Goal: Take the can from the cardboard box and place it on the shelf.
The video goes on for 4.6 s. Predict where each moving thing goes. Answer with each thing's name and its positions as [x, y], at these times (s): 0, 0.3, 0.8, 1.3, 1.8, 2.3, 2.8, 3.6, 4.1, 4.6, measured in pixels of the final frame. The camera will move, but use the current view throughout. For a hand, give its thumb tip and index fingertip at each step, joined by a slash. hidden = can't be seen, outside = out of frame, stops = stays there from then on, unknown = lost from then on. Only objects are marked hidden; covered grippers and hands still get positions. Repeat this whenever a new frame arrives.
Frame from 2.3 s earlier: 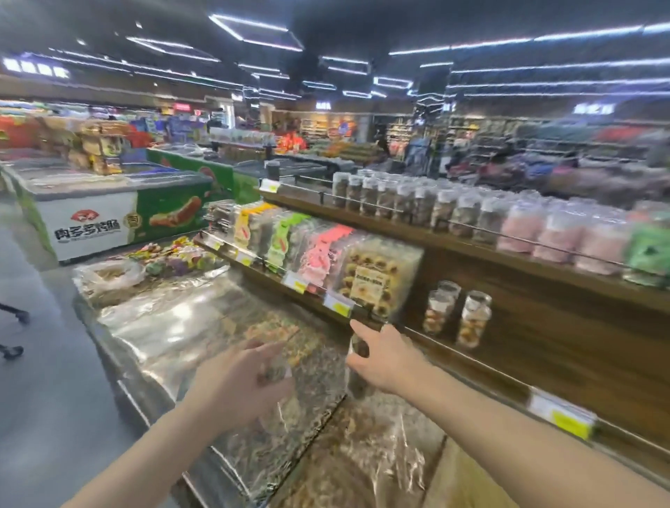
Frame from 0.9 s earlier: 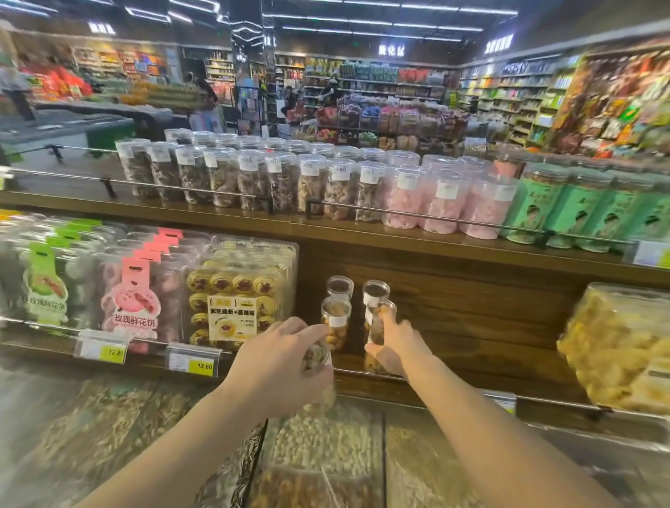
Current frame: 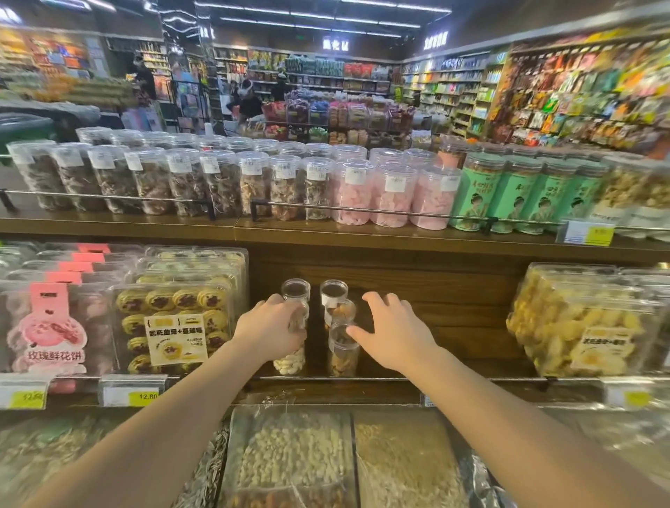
left hand: [306, 328]/[306, 302] [306, 342]/[303, 310] [297, 358]/[284, 325] outside unknown
right hand: [348, 323]/[364, 288] [344, 336]/[359, 302] [349, 357]/[357, 315] [230, 480]/[238, 403] unknown

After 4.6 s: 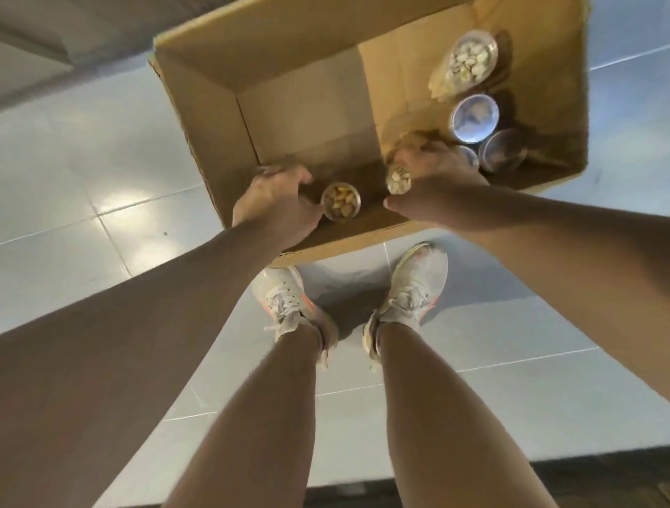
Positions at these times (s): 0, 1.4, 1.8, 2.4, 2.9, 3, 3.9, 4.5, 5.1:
clear can of pistachios: [399, 180] [508, 91] hidden hidden hidden hidden hidden hidden hidden
left hand: [327, 201]/[315, 178] [331, 110]/outside unknown
right hand: [388, 200]/[400, 161] [503, 88]/outside unknown

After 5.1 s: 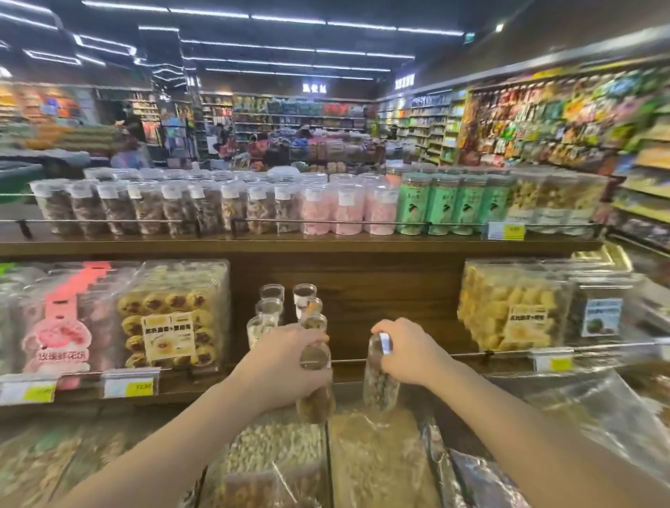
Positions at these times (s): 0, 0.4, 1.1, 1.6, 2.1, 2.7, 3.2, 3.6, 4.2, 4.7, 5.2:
clear can of brown nuts: [315, 384] [354, 355] [351, 319] [344, 314] [345, 312] [345, 312] hidden hidden hidden hidden hidden
clear can of pistachios: [381, 374] [385, 319] [379, 315] [377, 316] [377, 316] [377, 316] hidden hidden hidden hidden hidden
left hand: [334, 368]/[330, 333] [368, 335]/[356, 309] [363, 305]/[359, 286] [356, 301]/[352, 287] [340, 299]/[336, 290] [229, 438]/[206, 432] unknown
right hand: [377, 358]/[370, 327] [378, 307]/[376, 286] [389, 312]/[389, 286] [407, 323]/[404, 294] [388, 318]/[379, 286] [268, 394]/[252, 347] unknown

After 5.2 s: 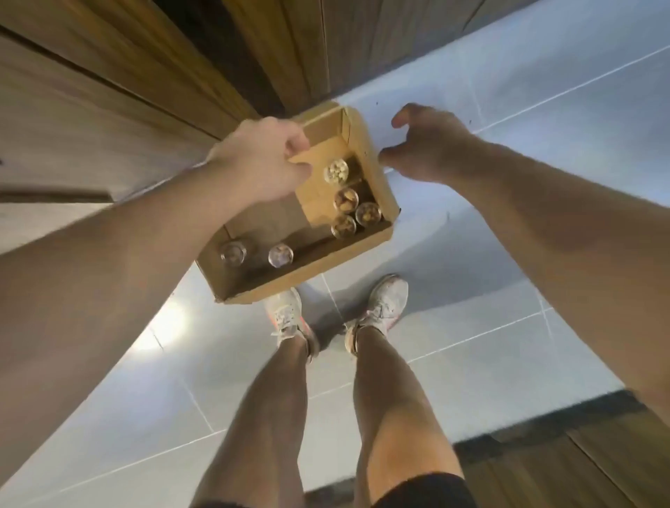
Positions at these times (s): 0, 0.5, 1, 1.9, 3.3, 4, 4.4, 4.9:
clear can of almonds: [281, 256] [281, 256] [286, 249] [300, 53] hidden hidden hidden hidden
clear can of brown nuts: [345, 200] [343, 197] [340, 195] [451, 81] hidden hidden hidden hidden
left hand: [315, 161]/[311, 144] [297, 240]/[294, 229] [296, 255]/[289, 237] [328, 84]/[337, 45] unknown

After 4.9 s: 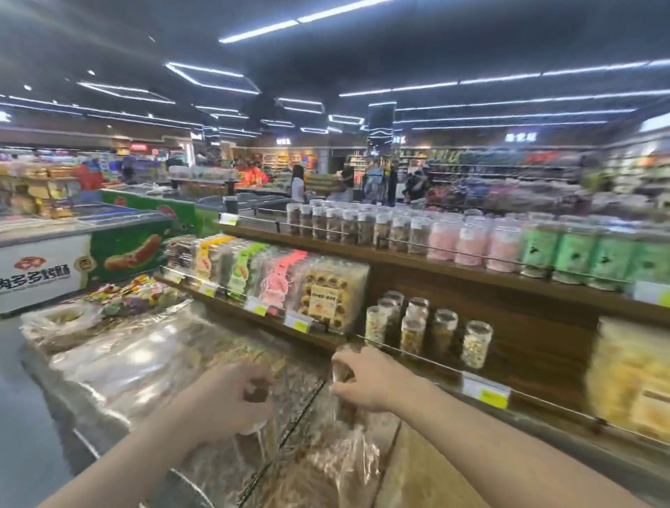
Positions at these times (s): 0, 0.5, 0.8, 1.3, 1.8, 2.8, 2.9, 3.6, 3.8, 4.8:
clear can of almonds: [256, 427] [391, 363] [430, 335] [435, 345] [433, 341] [432, 340] [432, 340] [432, 340] [432, 340] hidden
clear can of brown nuts: [347, 390] [460, 382] [482, 367] [492, 356] [476, 346] [457, 348] [457, 348] [457, 348] [457, 348] hidden
left hand: [274, 406]/[278, 389] [409, 345]/[411, 335] [443, 321]/[448, 315] [453, 325]/[455, 320] [445, 317]/[452, 309] [423, 316]/[426, 310] [416, 317]/[419, 311] [296, 357]/[290, 347] [220, 412]/[215, 393] unknown
right hand: [328, 383]/[332, 354] [458, 368]/[450, 343] [470, 342]/[480, 327] [477, 333]/[488, 322] [467, 330]/[481, 313] [466, 326]/[471, 322] [458, 328]/[467, 327] [320, 347]/[327, 337] [256, 382]/[264, 364] unknown

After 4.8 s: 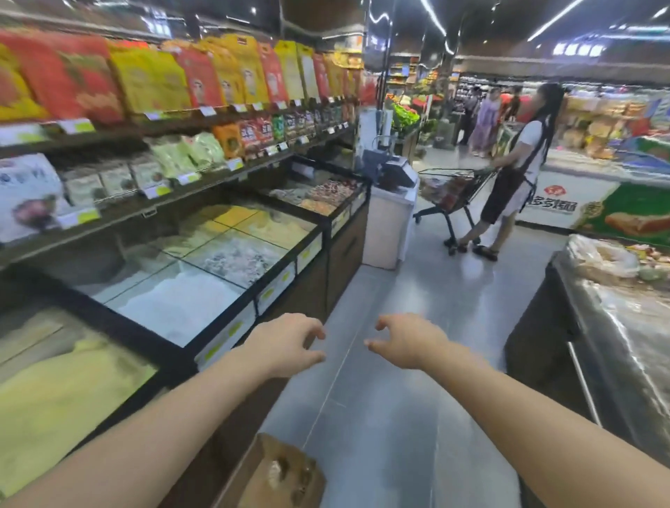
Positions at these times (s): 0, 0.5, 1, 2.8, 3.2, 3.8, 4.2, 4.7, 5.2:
clear can of brown nuts: hidden outside outside outside [241, 452] [230, 355] [254, 300] [392, 279] outside
clear can of pistachios: [275, 473] [275, 473] [275, 473] [270, 484] [271, 434] [284, 342] [317, 291] [452, 286] outside
left hand: [329, 353]/[325, 335] [231, 362]/[229, 353] [235, 393]/[229, 388] outside [248, 464]/[242, 450] [238, 362]/[236, 341] [265, 298]/[268, 274] [401, 273]/[401, 238] outside
right hand: [364, 339]/[378, 326] [267, 357]/[276, 343] [258, 392]/[259, 382] [272, 485]/[261, 478] [271, 432]/[261, 425] [272, 332]/[270, 314] [310, 276]/[310, 258] [449, 261]/[449, 244] outside

